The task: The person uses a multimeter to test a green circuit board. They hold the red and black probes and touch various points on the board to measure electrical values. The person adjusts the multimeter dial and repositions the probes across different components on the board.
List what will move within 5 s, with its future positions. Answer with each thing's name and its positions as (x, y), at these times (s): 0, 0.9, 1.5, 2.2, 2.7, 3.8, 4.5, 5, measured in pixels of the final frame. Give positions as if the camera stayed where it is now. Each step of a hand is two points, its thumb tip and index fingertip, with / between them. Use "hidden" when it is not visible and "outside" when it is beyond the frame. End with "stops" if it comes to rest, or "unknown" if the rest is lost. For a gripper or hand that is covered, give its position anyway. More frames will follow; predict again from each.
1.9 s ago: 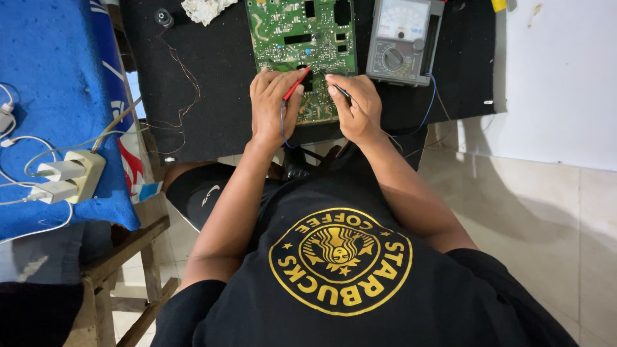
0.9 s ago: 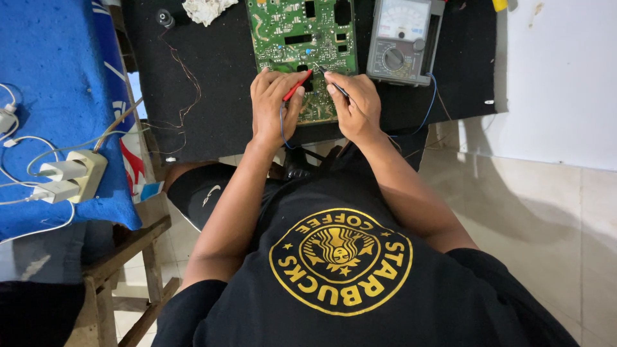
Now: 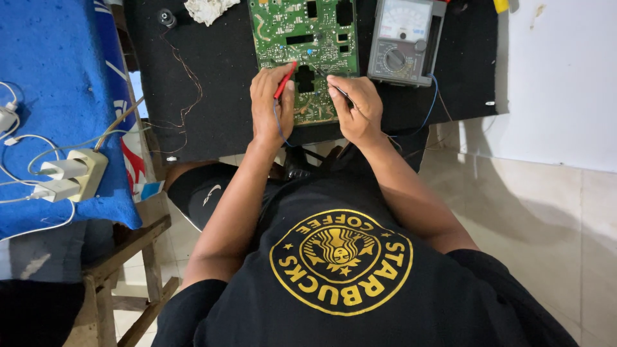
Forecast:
black test probe: (338, 89) (325, 80) (328, 81) (328, 81) (327, 82) (344, 85) (340, 84) (338, 84)

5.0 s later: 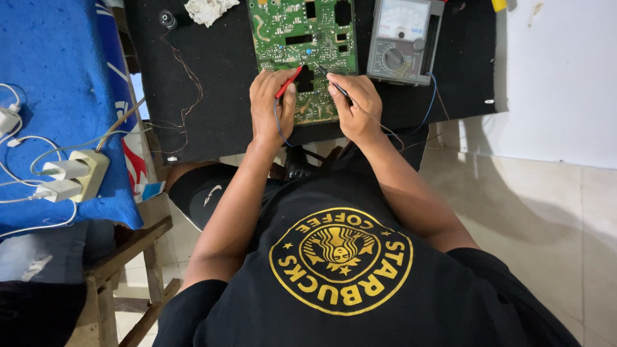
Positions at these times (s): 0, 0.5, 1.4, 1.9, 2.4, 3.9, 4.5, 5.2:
black test probe: (336, 84) (340, 84) (343, 84) (349, 88) (346, 87) (340, 83) stops
left hand: (292, 85)/(296, 73) (293, 86)/(296, 73) (292, 85)/(295, 74) (296, 87)/(299, 74) (304, 90)/(306, 73) (303, 90)/(307, 74) (303, 90)/(308, 76) (303, 91)/(309, 80)

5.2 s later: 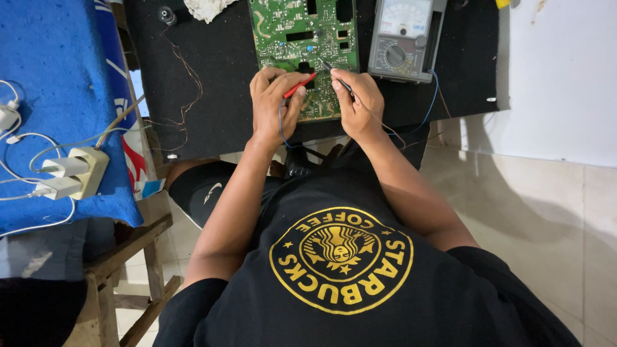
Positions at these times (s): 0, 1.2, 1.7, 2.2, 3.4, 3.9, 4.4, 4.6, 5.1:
red test probe: (300, 85) (298, 83) (298, 84) (297, 83) (297, 83) (298, 83) (297, 84) (294, 80) (284, 82)
black test probe: (340, 81) (352, 91) (350, 90) (348, 86) (353, 88) (354, 87) (358, 86) (362, 88) (362, 96)
left hand: (303, 88)/(310, 77) (300, 87)/(304, 74) (302, 88)/(306, 75) (302, 87)/(305, 75) (301, 87)/(306, 75) (300, 87)/(304, 74) (300, 87)/(304, 73) (299, 84)/(304, 71) (289, 85)/(296, 72)
right hand: (334, 80)/(331, 70) (340, 83)/(343, 79) (338, 81)/(338, 77) (338, 80)/(337, 76) (343, 79)/(342, 76) (342, 79)/(341, 75) (351, 77)/(350, 73) (351, 77)/(352, 74) (353, 87)/(351, 79)

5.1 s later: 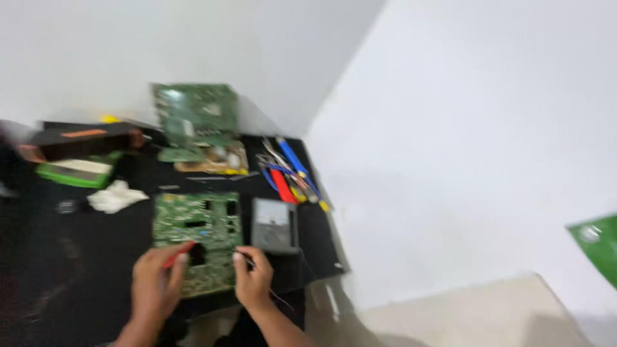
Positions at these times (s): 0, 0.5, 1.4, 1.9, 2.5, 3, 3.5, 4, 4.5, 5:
red test probe: (178, 254) (171, 250) (155, 253) (151, 253) (150, 254) (149, 253) (148, 253) (157, 229) (193, 181) (186, 186)
black test probe: (247, 260) (244, 253) (253, 250) (275, 253) hidden hidden hidden (262, 235) (262, 232) (269, 227)
gray analog multimeter: (275, 227) (275, 227) (275, 227) (275, 227) (279, 215) (266, 175) stops
left hand: (183, 257)/(190, 246) (174, 253)/(179, 243) (160, 251)/(163, 237) (157, 251)/(160, 237) (158, 251)/(162, 239) (157, 248)/(161, 238) (155, 248)/(161, 239) (158, 228)/(167, 224) (195, 180)/(201, 178) (190, 184)/(197, 183)
right hand: (239, 254)/(237, 249) (235, 247)/(235, 243) (245, 245)/(245, 241) (268, 243)/(265, 238) (285, 244)/(293, 228) (270, 201)/(280, 190) (263, 206)/(271, 195) (252, 232)/(251, 224) (253, 232)/(254, 223) (263, 233)/(262, 226)

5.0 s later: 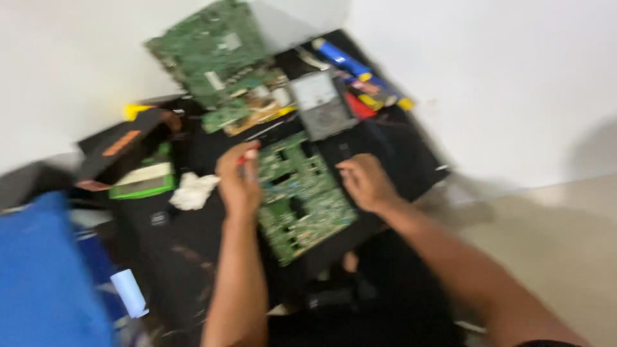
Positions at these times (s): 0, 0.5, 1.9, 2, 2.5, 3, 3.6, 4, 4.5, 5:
red test probe: (247, 157) (236, 154) (236, 150) (234, 147) (244, 147) (231, 146) stops
black test probe: (348, 164) (351, 168) (285, 144) (286, 143) (286, 142) (292, 140) (287, 142) (288, 138) (284, 141) (283, 147)
left hand: (251, 153)/(257, 148) (241, 150)/(244, 141) (248, 145)/(244, 141) (243, 142)/(241, 140) (254, 143)/(252, 137) (238, 142)/(239, 139) (241, 142)/(241, 144) (244, 146)/(243, 146) (253, 142)/(246, 139) (251, 144)/(244, 141)
right hand: (344, 172)/(340, 166) (341, 166)/(338, 162) (271, 144)/(269, 143) (273, 143)/(270, 142) (273, 142)/(268, 139) (277, 142)/(276, 140) (272, 145)/(273, 145) (274, 139)/(271, 139) (273, 142)/(267, 138) (272, 148)/(270, 143)

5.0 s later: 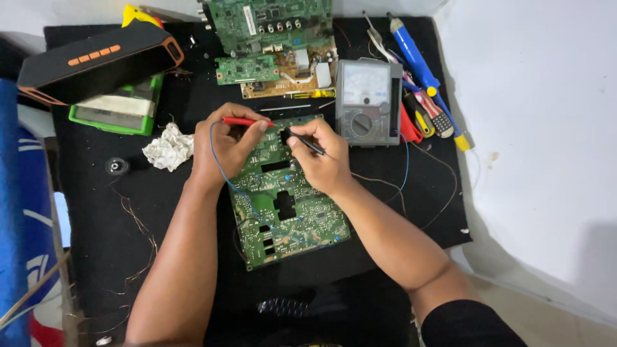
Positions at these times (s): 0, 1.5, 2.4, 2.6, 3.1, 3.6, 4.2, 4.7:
red test probe: (247, 122) (231, 124) (223, 123) stops
black test probe: (308, 143) (293, 151) (282, 146) stops
left hand: (270, 126)/(264, 120) (264, 120)/(238, 107) (255, 116)/(231, 104) (248, 115)/(227, 102) (252, 115)/(230, 102) stops
right hand: (293, 139)/(293, 132) (285, 149)/(285, 126) (304, 131)/(309, 134) (344, 110)/(354, 109) (353, 121)/(366, 123) (350, 115)/(368, 123) (384, 97)/(388, 113) (383, 105)/(380, 108)

